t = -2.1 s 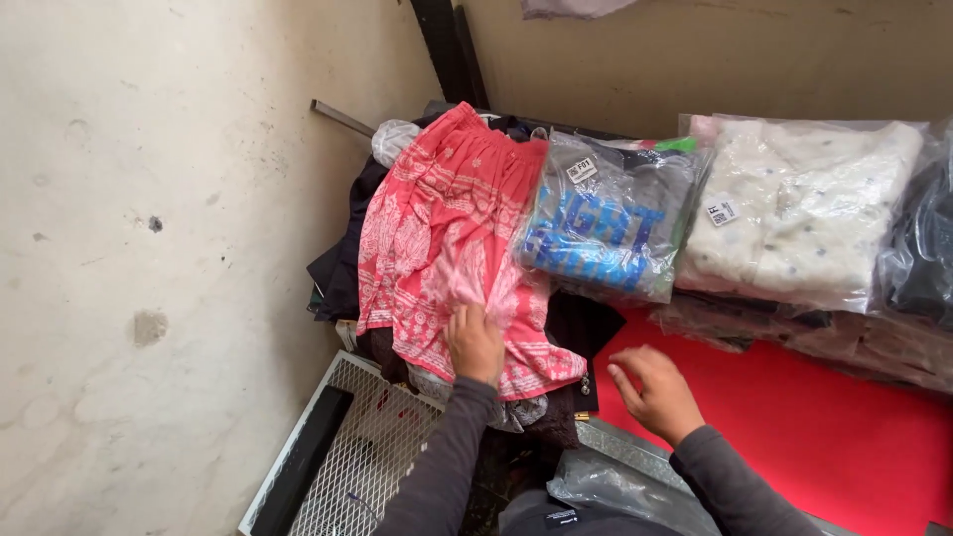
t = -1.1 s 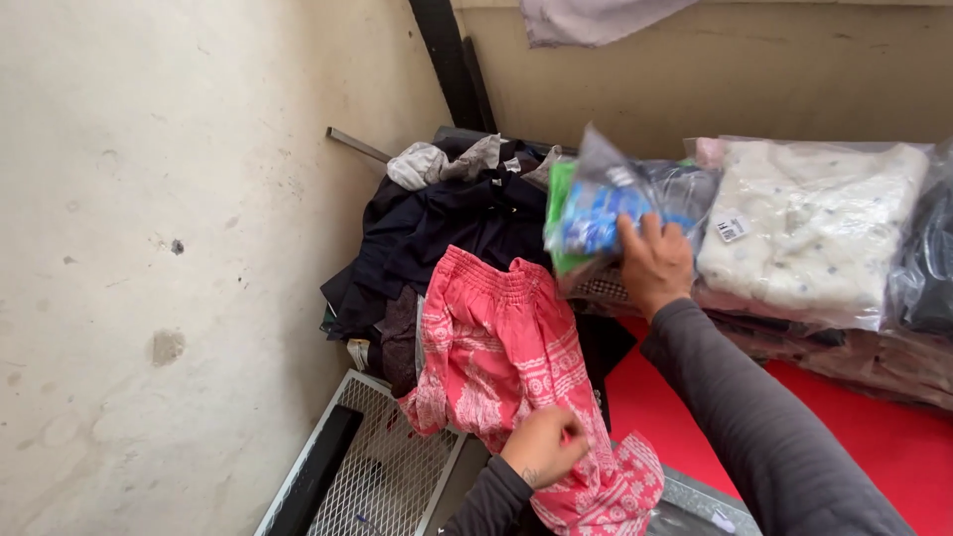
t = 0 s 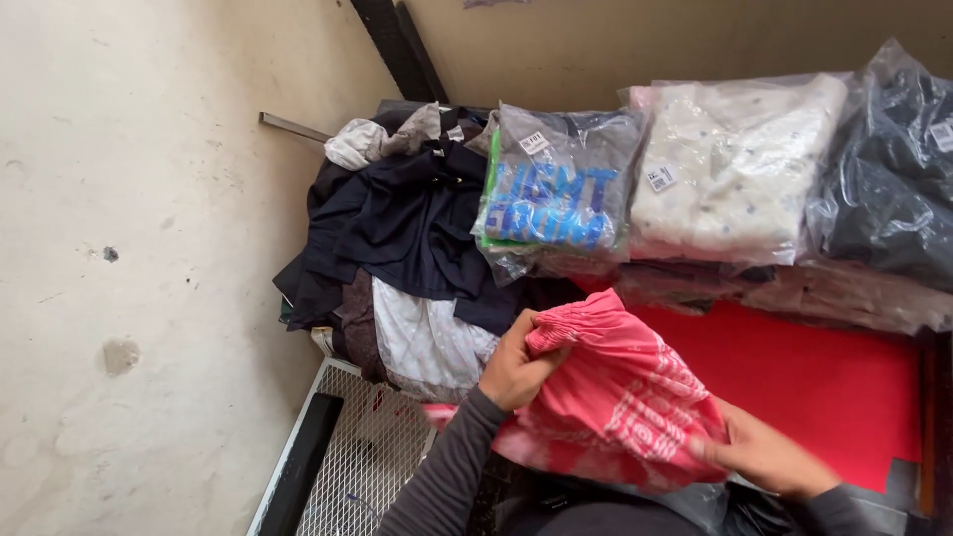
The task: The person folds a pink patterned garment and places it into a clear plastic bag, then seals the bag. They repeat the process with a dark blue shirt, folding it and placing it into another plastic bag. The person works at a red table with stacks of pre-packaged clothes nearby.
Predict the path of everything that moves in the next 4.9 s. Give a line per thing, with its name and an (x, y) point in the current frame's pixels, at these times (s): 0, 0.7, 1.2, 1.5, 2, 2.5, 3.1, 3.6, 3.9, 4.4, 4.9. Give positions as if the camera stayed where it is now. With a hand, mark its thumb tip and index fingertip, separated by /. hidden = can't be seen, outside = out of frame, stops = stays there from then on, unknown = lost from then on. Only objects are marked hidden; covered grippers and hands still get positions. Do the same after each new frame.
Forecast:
pink patterned garment: (610, 395) (650, 434) (625, 412) (630, 410) (650, 377) (647, 380) (651, 376) (656, 376) (663, 359) (671, 372) (682, 396)
left hand: (568, 348)/(564, 330) (505, 375)/(515, 358) (513, 308)/(519, 298) (501, 309)/(507, 307) (595, 367)/(588, 336) (534, 345)/(486, 318) (533, 325)/(509, 314) (539, 338)/(526, 339) (553, 347)/(513, 320) (541, 345)/(541, 348) (574, 408)/(543, 382)
right hand: (686, 444)/(650, 400) (788, 456)/(765, 450) (748, 431)/(759, 430) (775, 448)/(770, 449) (695, 405)/(738, 388) (756, 413)/(781, 481) (859, 350)/(868, 352) (768, 400)/(760, 396) (797, 387)/(804, 428) (796, 411)/(794, 389) (781, 472)/(823, 476)

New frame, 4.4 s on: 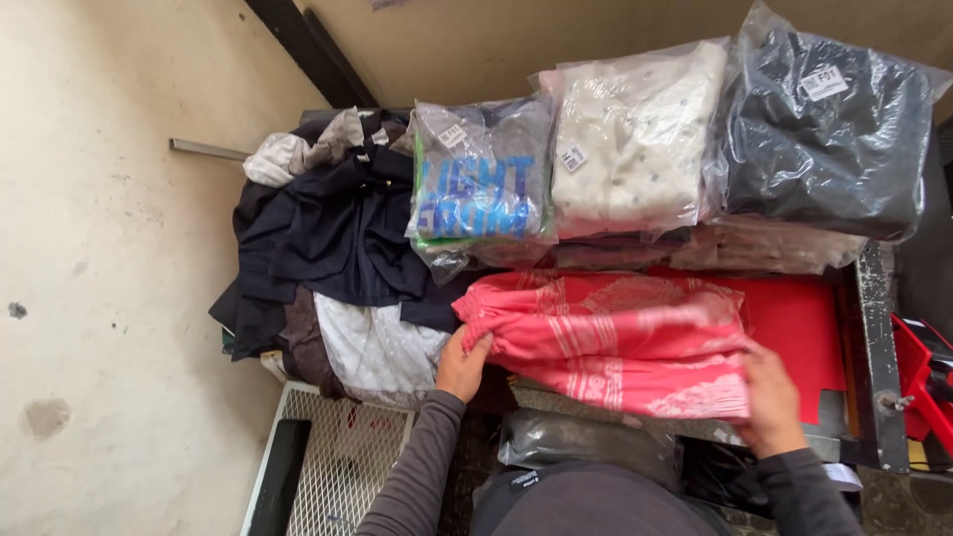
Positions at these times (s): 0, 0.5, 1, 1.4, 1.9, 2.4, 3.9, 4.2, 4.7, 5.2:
pink patterned garment: (608, 342) (623, 365) (620, 361) (610, 332) (618, 382) (619, 388) (624, 333) stops
left hand: (486, 336)/(487, 339) (524, 392)/(494, 371) (498, 399)/(504, 376) (510, 323)/(503, 308) (485, 380)/(497, 360) (479, 372)/(484, 342) (511, 321)/(502, 322) (505, 358)/(517, 349) (512, 379)/(519, 340) (494, 339)/(466, 320)
right hand: (729, 360)/(726, 340) (724, 419)/(762, 417) (755, 475)/(719, 460) (690, 327)/(691, 288) (714, 373)/(706, 348) (718, 369)/(739, 366) (745, 329)/(760, 325) (726, 391)/(754, 364) (706, 401)/(723, 362) (719, 344)/(803, 350)

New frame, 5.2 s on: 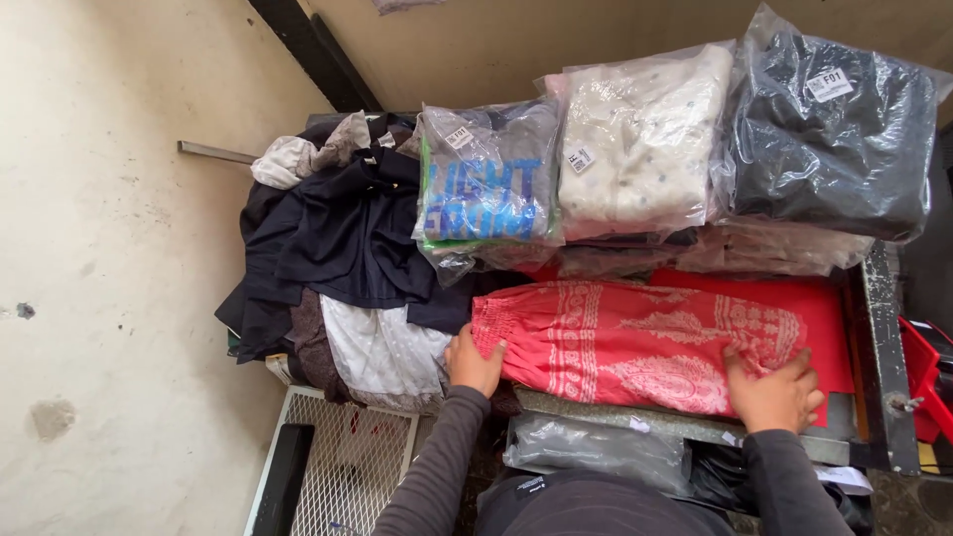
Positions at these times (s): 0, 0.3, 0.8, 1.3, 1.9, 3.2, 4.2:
pink patterned garment: (633, 342) (618, 346) (605, 340) (622, 353) (632, 354) (647, 356) (693, 347)
left hand: (501, 343)/(471, 324) (505, 342)/(486, 340) (599, 353)/(611, 346) (581, 348)/(550, 325) (575, 360)/(549, 353) (554, 331)/(546, 316) (571, 437)/(579, 433)
right hand: (727, 347)/(812, 353) (746, 362)/(758, 331) (583, 403)/(590, 352) (682, 333)/(720, 337) (697, 387)/(722, 395) (711, 328)/(759, 317) (635, 395)/(640, 358)

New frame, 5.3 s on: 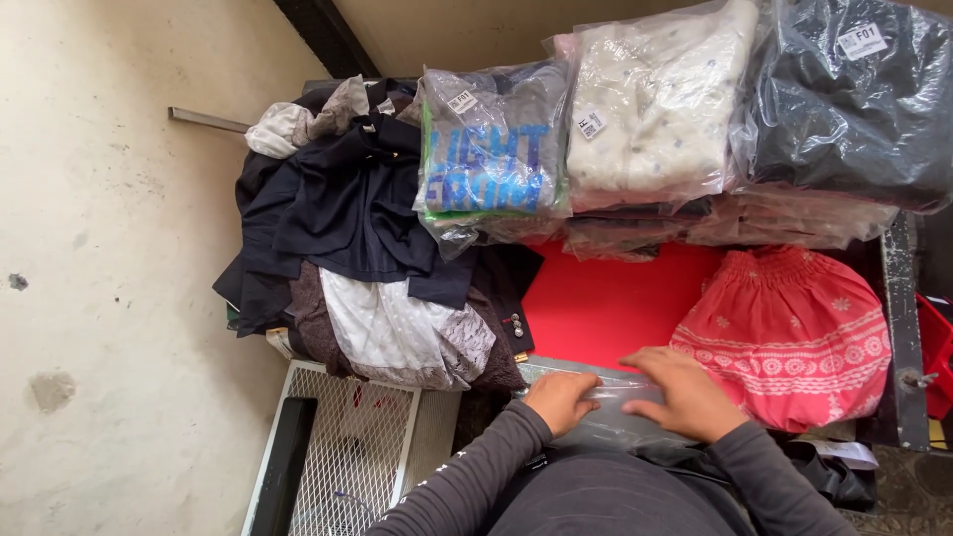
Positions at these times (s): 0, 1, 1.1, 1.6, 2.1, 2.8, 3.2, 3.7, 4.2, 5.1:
clear plastic bag: (610, 405) (657, 386) (688, 353) (674, 321) (678, 304) (643, 322) (646, 336) (607, 319) (596, 318) (594, 317)
left hand: (597, 404)/(595, 385) (559, 433)/(561, 433) (553, 435)/(572, 436) (597, 394)/(596, 384) (607, 385)/(570, 359) (569, 323)/(543, 325) (592, 313)/(545, 264) (520, 279)/(509, 252) (587, 359)/(560, 312) (595, 428)/(607, 400)
right hand: (624, 408)/(622, 366) (712, 310)/(697, 323) (779, 279)/(768, 286) (771, 257)/(764, 261) (780, 290)/(755, 273) (718, 316)/(741, 310) (716, 315)/(705, 313) (743, 285)/(751, 278) (705, 339)/(722, 337) (732, 353)/(751, 326)

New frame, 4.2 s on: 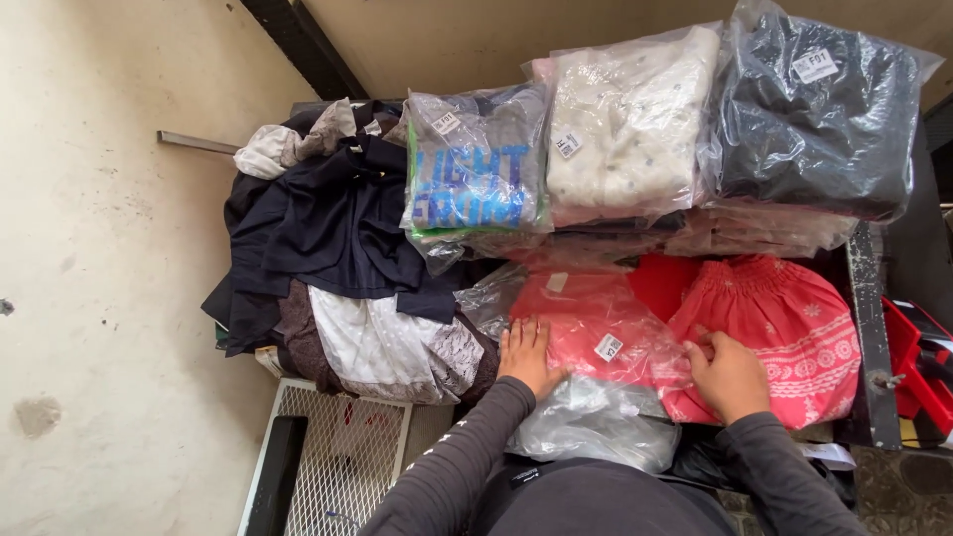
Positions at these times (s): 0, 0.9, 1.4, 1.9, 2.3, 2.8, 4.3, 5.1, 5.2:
pink patterned garment: (767, 339) (755, 342) (725, 346) (728, 344) (761, 360) (611, 365) (579, 325) stops
left hand: (573, 371)/(545, 325) (583, 439)/(594, 410) (549, 355)/(550, 350) (560, 371)/(567, 325) (567, 363)/(589, 346) (613, 370)/(609, 320) (565, 385)/(561, 396) (528, 392)/(531, 441) (555, 380)/(576, 414)
right hand: (686, 348)/(702, 346) (711, 361)/(729, 335) (716, 355)/(734, 311) (697, 346)/(745, 318) (777, 359)/(773, 364) (603, 407)/(608, 369) (579, 401)/(580, 380) (585, 361)/(611, 328) (587, 372)/(579, 361)

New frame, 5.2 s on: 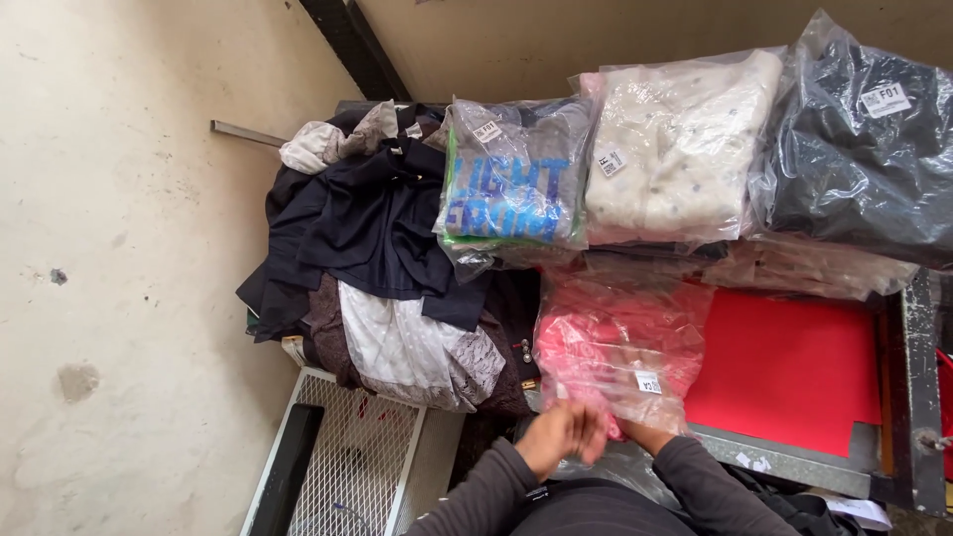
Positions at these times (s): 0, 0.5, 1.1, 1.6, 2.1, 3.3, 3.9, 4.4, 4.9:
pink patterned garment: (614, 357) (640, 357) (638, 355) (626, 344) (636, 344) (712, 354) (656, 347) (641, 354) (642, 366)
clear plastic bag: (621, 350) (644, 346) (635, 352) (627, 365) (634, 368) (715, 374) (655, 371) (641, 364) (641, 369)
left hand: (577, 401)/(596, 438) (609, 402)/(581, 374) (616, 440)/(590, 412) (577, 398)/(556, 369) (589, 436)/(587, 407) (564, 365)/(578, 363) (570, 418)/(593, 406) (577, 377)/(585, 367) (571, 368)/(575, 366)
right hand: (609, 394)/(602, 382) (635, 397)/(649, 401) (618, 406)/(621, 387) (635, 414)/(645, 371) (633, 446)/(627, 441) (620, 399)/(629, 361) (768, 432)/(736, 412) (735, 440)/(721, 429) (747, 388)/(733, 389)

